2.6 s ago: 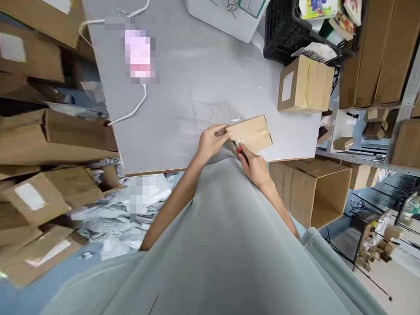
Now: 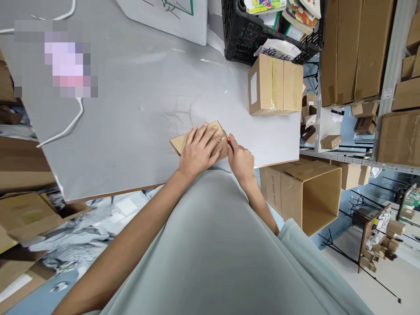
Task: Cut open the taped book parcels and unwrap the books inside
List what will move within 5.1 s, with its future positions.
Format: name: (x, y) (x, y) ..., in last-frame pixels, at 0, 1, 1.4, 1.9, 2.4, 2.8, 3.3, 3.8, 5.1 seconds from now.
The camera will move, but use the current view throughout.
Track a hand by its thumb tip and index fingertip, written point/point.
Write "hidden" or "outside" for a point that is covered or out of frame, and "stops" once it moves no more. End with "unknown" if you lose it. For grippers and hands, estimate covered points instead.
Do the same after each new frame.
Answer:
small taped cardboard box: (199, 142) (199, 143) (203, 143) (212, 145) (209, 151) (207, 153) (207, 154) (207, 155) (208, 149)
red and black utility knife: (230, 143) (227, 140) (238, 160) (255, 157) (244, 152) (240, 154) (195, 163) (190, 163) (263, 160)
left hand: (222, 149)/(226, 137) (223, 147)/(226, 138) (223, 148)/(225, 138) (234, 154)/(231, 125) (189, 175)/(177, 140) (190, 175)/(175, 141) (190, 173)/(178, 141) (190, 173)/(179, 142) (224, 167)/(217, 134)
right hand: (229, 147)/(231, 134) (229, 146)/(230, 135) (239, 165)/(240, 156) (253, 160)/(256, 151) (242, 154)/(242, 150) (239, 157)/(240, 153) (196, 166)/(198, 161) (199, 161)/(197, 161) (263, 161)/(261, 157)

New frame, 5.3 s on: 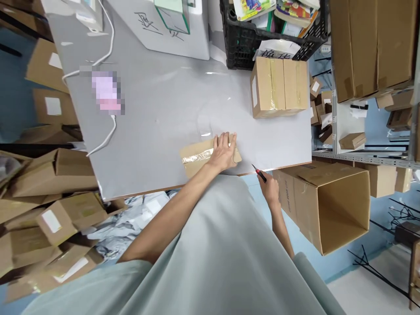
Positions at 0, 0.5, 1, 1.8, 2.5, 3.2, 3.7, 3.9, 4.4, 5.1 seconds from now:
small taped cardboard box: (209, 156) (217, 148) (211, 150) (208, 153) (211, 152) (208, 147) (210, 150) (211, 152) (214, 152) (185, 165)
red and black utility knife: (260, 174) (243, 175) (191, 171) (167, 172) (209, 189) (230, 150) (230, 149) (234, 158) (260, 167) (239, 172)
left hand: (236, 165)/(236, 133) (213, 171)/(190, 134) (184, 146)/(188, 140) (185, 149)/(191, 147) (190, 146)/(195, 135) (226, 156)/(232, 145) (233, 164)/(234, 148) (234, 164)/(233, 149) (229, 167)/(225, 138) (158, 188)/(144, 159)
right hand: (260, 176)/(258, 171) (248, 173)/(248, 167) (209, 170)/(211, 163) (190, 173)/(198, 170) (221, 190)/(222, 183) (234, 151)/(236, 144) (235, 153)/(239, 147) (242, 160)/(244, 157) (261, 166)/(261, 165) (230, 153)/(229, 154)

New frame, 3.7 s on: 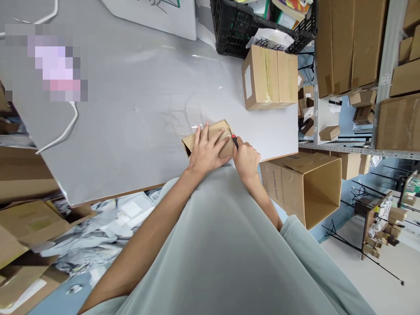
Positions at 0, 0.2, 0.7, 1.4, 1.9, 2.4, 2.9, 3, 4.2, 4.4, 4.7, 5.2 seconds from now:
small taped cardboard box: (209, 143) (211, 144) (214, 144) (180, 158) (196, 146) (200, 148) (200, 151) (199, 145) (198, 148) (194, 149) stops
red and black utility knife: (235, 141) (240, 149) (262, 157) (240, 162) stops
white translucent wrapping sleeve: hidden hidden hidden hidden (196, 153) (197, 152) (199, 146) (199, 146) (199, 146) (199, 146) (201, 145) (203, 135)
left hand: (233, 156)/(233, 140) (234, 156)/(232, 141) (228, 159)/(224, 130) (151, 185)/(131, 153) unknown
right hand: (235, 145)/(237, 140) (242, 152)/(243, 149) (258, 158)/(256, 157) (225, 146)/(222, 147) (217, 148)/(215, 139) unknown

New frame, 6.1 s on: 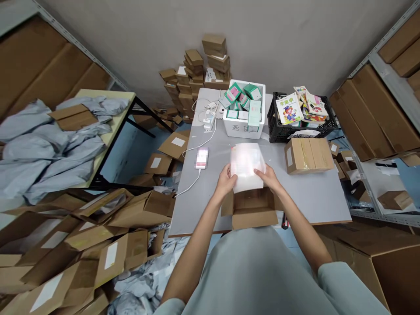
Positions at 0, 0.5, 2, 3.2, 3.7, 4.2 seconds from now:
small taped cardboard box: (253, 208) (253, 208) (192, 206) (185, 205) stops
left hand: (236, 176)/(235, 162) (225, 170)/(223, 162) (172, 228)/(174, 225) (245, 174)/(237, 168) (250, 189)/(244, 179) (248, 197)/(246, 186)
right hand: (253, 169)/(255, 165) (262, 163)/(267, 160) unknown

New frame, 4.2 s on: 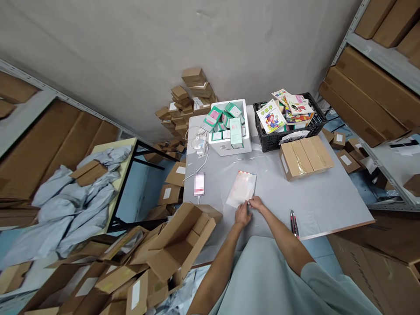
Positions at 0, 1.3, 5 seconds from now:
white translucent wrapping sleeve: (241, 189) (249, 208) (250, 209)
book with American flag cover: (243, 186) (264, 205) (272, 202)
left hand: (251, 214)/(248, 203) (241, 220)/(242, 224) (250, 212)/(250, 212)
right hand: (246, 199)/(249, 197) (247, 215)/(255, 204) (278, 202)/(279, 197)

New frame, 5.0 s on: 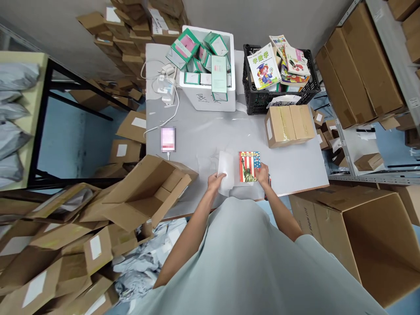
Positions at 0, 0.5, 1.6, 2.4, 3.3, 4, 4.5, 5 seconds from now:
white translucent wrapping sleeve: (226, 171) (219, 171) (185, 183) (164, 189) (161, 193) stops
book with American flag cover: (249, 166) (248, 166) (248, 166) (248, 166) (249, 167) (245, 170) (236, 175) (232, 178)
left hand: (227, 173)/(226, 174) (214, 174)/(214, 169) (154, 201)/(152, 188) (133, 203)/(134, 190) (238, 178)/(237, 171) (241, 178)/(241, 177) (223, 179)/(225, 178) (221, 184)/(219, 184)
right hand: (255, 166)/(257, 162) (221, 170)/(218, 166) (170, 189)/(163, 167) (175, 185)/(169, 177) (255, 175)/(256, 170) (251, 172)/(249, 170) (246, 177)/(243, 173) (239, 178)/(241, 178)

